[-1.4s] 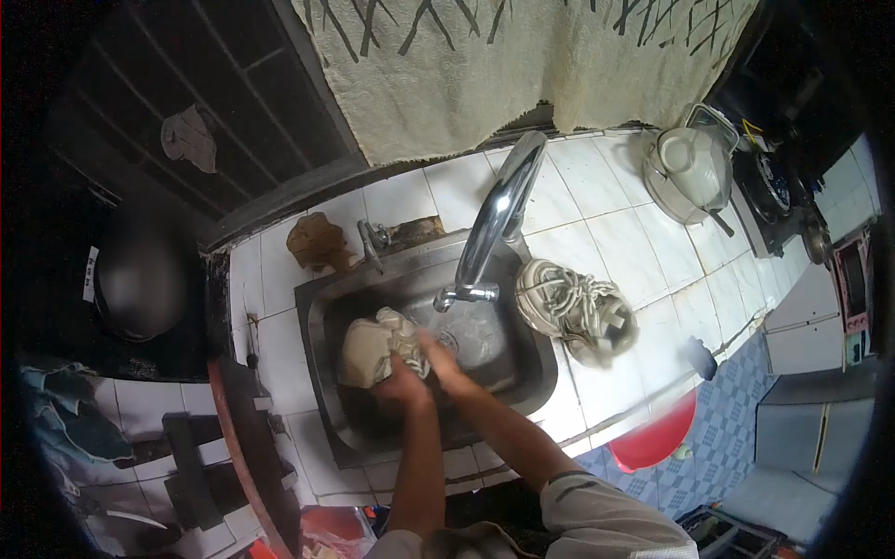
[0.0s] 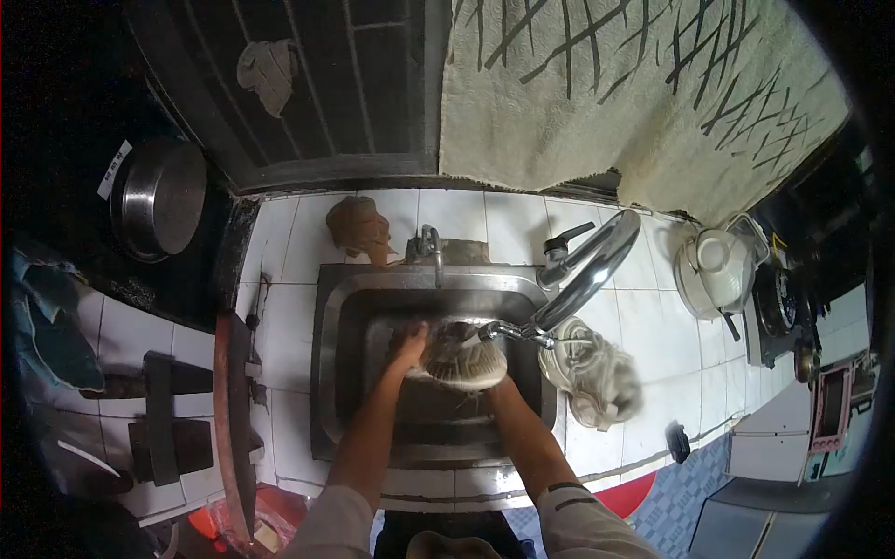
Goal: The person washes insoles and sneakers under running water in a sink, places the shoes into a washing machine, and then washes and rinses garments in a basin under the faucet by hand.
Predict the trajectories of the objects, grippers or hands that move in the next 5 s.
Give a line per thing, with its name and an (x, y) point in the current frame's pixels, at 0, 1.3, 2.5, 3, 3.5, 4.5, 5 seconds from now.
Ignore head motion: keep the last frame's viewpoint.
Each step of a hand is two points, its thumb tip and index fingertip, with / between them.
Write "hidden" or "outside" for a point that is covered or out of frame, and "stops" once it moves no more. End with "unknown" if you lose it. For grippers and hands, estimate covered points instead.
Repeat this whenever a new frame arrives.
white sneaker: (463, 358) (445, 351) (389, 359) (424, 387) (462, 409) (342, 408) (364, 455)
white sneaker: (590, 372) (590, 372) (590, 372) (590, 372) (590, 372) (494, 378) (436, 376)
left hand: (426, 324)/(416, 322) (401, 344)/(412, 336) (423, 380)/(426, 359) (451, 454)/(430, 346) (448, 446)/(412, 372) (366, 443)/(267, 384) (384, 468)/(267, 445)
right hand: (461, 345)/(447, 348) (447, 326)/(453, 328) (433, 347)/(424, 350) (422, 358)/(400, 348) (470, 372)/(483, 352) (535, 388)/(541, 376) (436, 371)/(439, 360)

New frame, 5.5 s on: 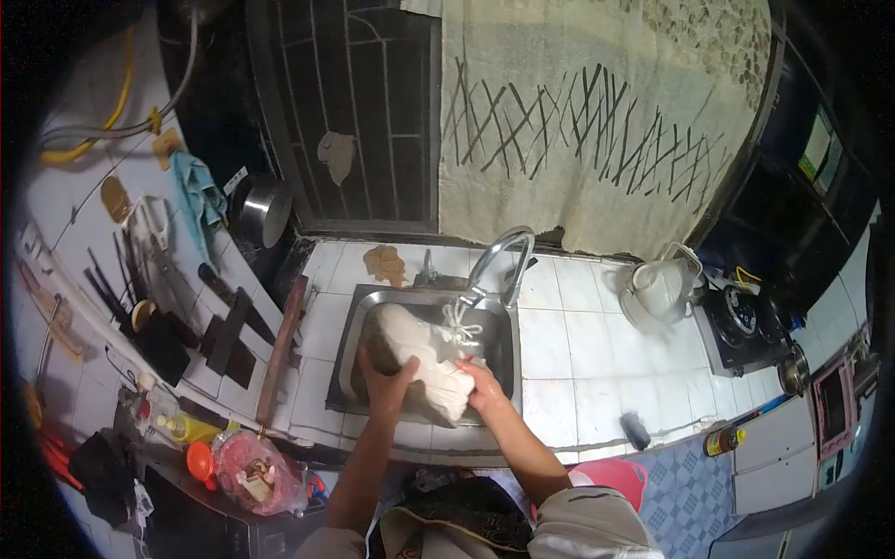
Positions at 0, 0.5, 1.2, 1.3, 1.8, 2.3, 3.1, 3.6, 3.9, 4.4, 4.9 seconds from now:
white sneaker: (418, 363) (429, 402) (215, 547) (198, 548) hidden hidden hidden hidden hidden hidden hidden
white sneaker: (409, 381) (384, 399) (384, 399) (384, 399) (384, 399) (417, 370) (435, 340) (440, 339) (437, 330) (436, 339) (418, 331)
black washing machine lid: (189, 534) (150, 551) hidden hidden (156, 554) (185, 490) hidden hidden hidden hidden hidden
left hand: (409, 361)/(363, 348) (239, 539)/(212, 520) (158, 545)/(146, 529) (157, 546)/(148, 531) (225, 552)/(216, 537) (361, 484)/(359, 472) (439, 322)/(436, 321) (449, 323)/(443, 321) (426, 325)/(414, 323) (411, 341)/(428, 344) (385, 345)/(406, 342)
right hand: (457, 362)/(450, 356) (463, 408)/(463, 408) (209, 518)/(222, 511) (190, 528)/(199, 527) (356, 480)/(353, 480) (429, 365)/(426, 365) (447, 323)/(446, 331) (460, 338)/(456, 340) (452, 320)/(453, 332) (451, 325)/(453, 329) (412, 336)/(416, 324)

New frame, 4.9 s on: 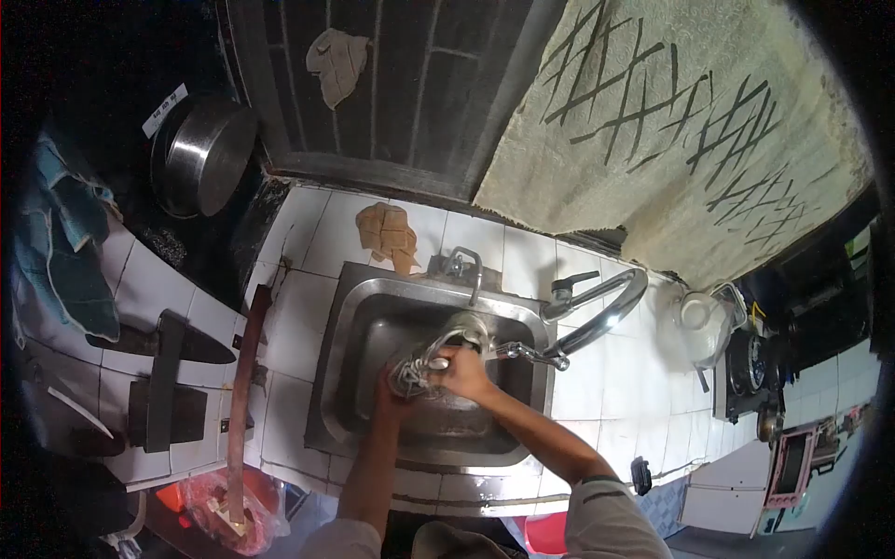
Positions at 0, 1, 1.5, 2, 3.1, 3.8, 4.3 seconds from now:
white sneaker: (438, 363) (418, 363) (401, 364) (405, 365) (416, 376) (404, 375) (431, 392)
left hand: (384, 364)/(412, 359) (370, 373)/(389, 360) (371, 370)/(356, 371) (397, 379)/(364, 369) (429, 432)/(399, 405) (407, 438)/(374, 389) (406, 414)/(392, 387)
right hand: (431, 377)/(436, 353) (410, 379)/(408, 368) (448, 363)/(448, 369) (435, 352)/(444, 348) (447, 337)/(426, 336) (440, 338)/(423, 343) (474, 356)/(458, 353)

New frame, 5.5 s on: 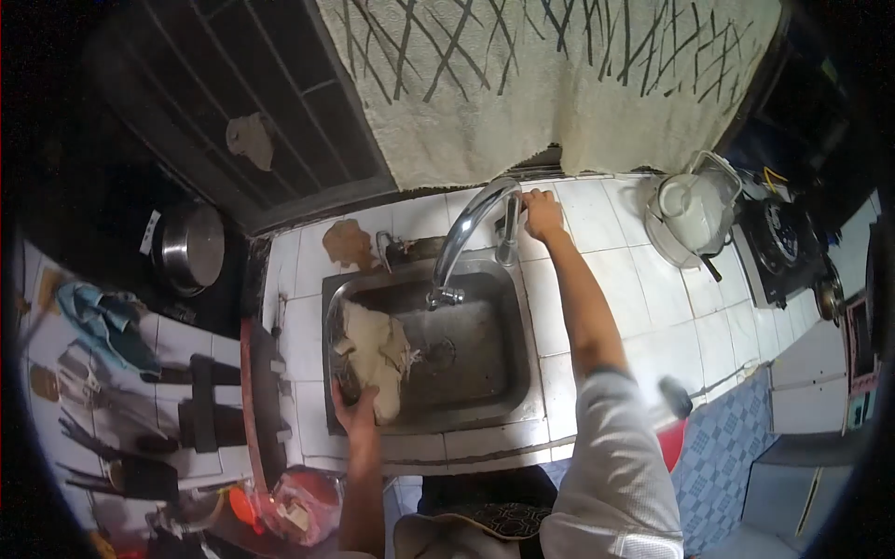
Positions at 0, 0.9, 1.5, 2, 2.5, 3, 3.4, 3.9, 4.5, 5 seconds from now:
white sneaker: (372, 358) (306, 403) (310, 465) outside outside outside outside hidden hidden hidden
left hand: (373, 389)/(344, 376) (328, 447)/(275, 422) (328, 492)/(276, 463) outside outside outside outside outside outside outside
right hand: (530, 218)/(521, 194) (535, 467)/(546, 453) (537, 533)/(540, 527) outside outside outside outside outside (551, 556)/(554, 556) (547, 533)/(554, 529)

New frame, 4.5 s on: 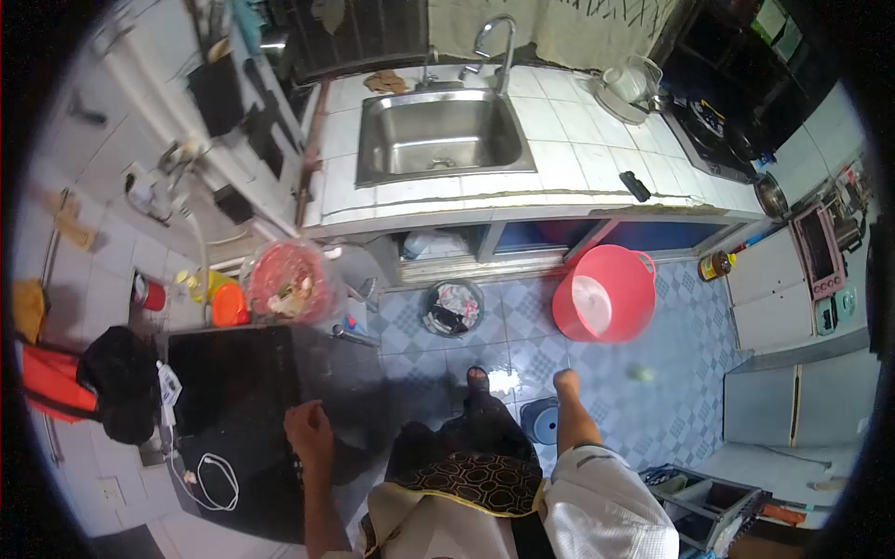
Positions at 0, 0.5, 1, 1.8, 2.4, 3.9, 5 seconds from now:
dark round basin of clothes: (452, 307) (452, 307) (452, 307) (452, 307) (454, 310) (542, 163) (443, 178)
white garment with pink stripes: (457, 299) (457, 299) (457, 299) (457, 299) (457, 299) (559, 153) (451, 162)
left hand: (320, 415)/(316, 402) (417, 372)/(408, 354) (428, 333)/(421, 319) (454, 339)/(451, 337) (433, 322)/(427, 323) (486, 167)/(486, 163) (403, 171)/(398, 173)
right hand: (557, 377)/(559, 380) (551, 324)/(557, 326) (563, 365)/(565, 370) (516, 323)/(517, 325) (479, 288)/(480, 288) (603, 143)/(597, 146) (480, 165)/(480, 168)

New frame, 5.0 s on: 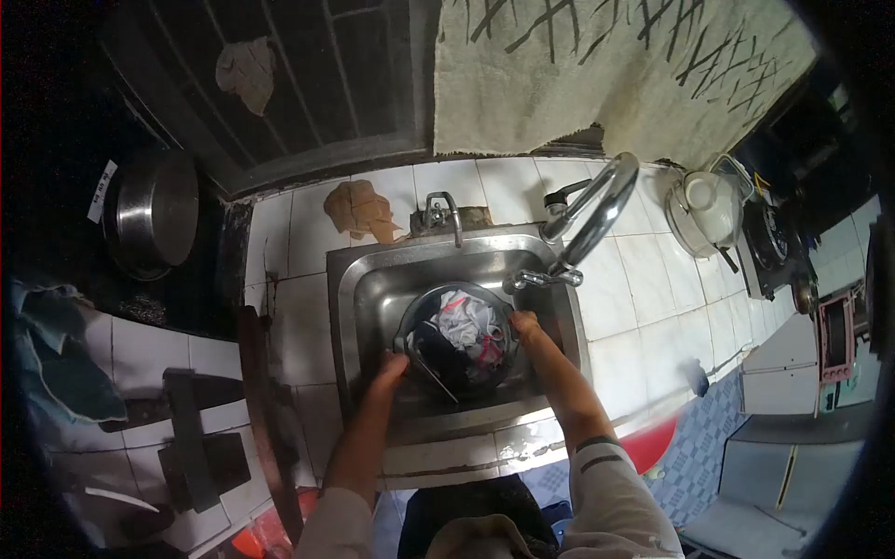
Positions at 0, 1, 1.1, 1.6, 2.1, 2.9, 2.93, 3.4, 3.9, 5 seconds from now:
white garment with pink stripes: (468, 324) (492, 356) (502, 359) (517, 351) (481, 364) (548, 359) (548, 359) (541, 322) (511, 323) (478, 348)
left hand: (404, 356)/(396, 347) (480, 350)/(483, 331) (490, 340)/(492, 326) (526, 313)/(563, 266) (307, 258)/(314, 233) (556, 263)/(512, 235) (557, 264)/(514, 236) (550, 211)/(495, 183) (393, 232)/(374, 216) (431, 343)/(416, 353)
right hand: (506, 320)/(506, 321) (508, 351)/(494, 334) (522, 342)/(511, 326) (549, 359)/(539, 332) (596, 295)/(595, 269) (586, 228)/(580, 205) (592, 227)/(586, 206) (610, 289)/(623, 254) (670, 199)/(670, 181) (561, 381)/(556, 370)

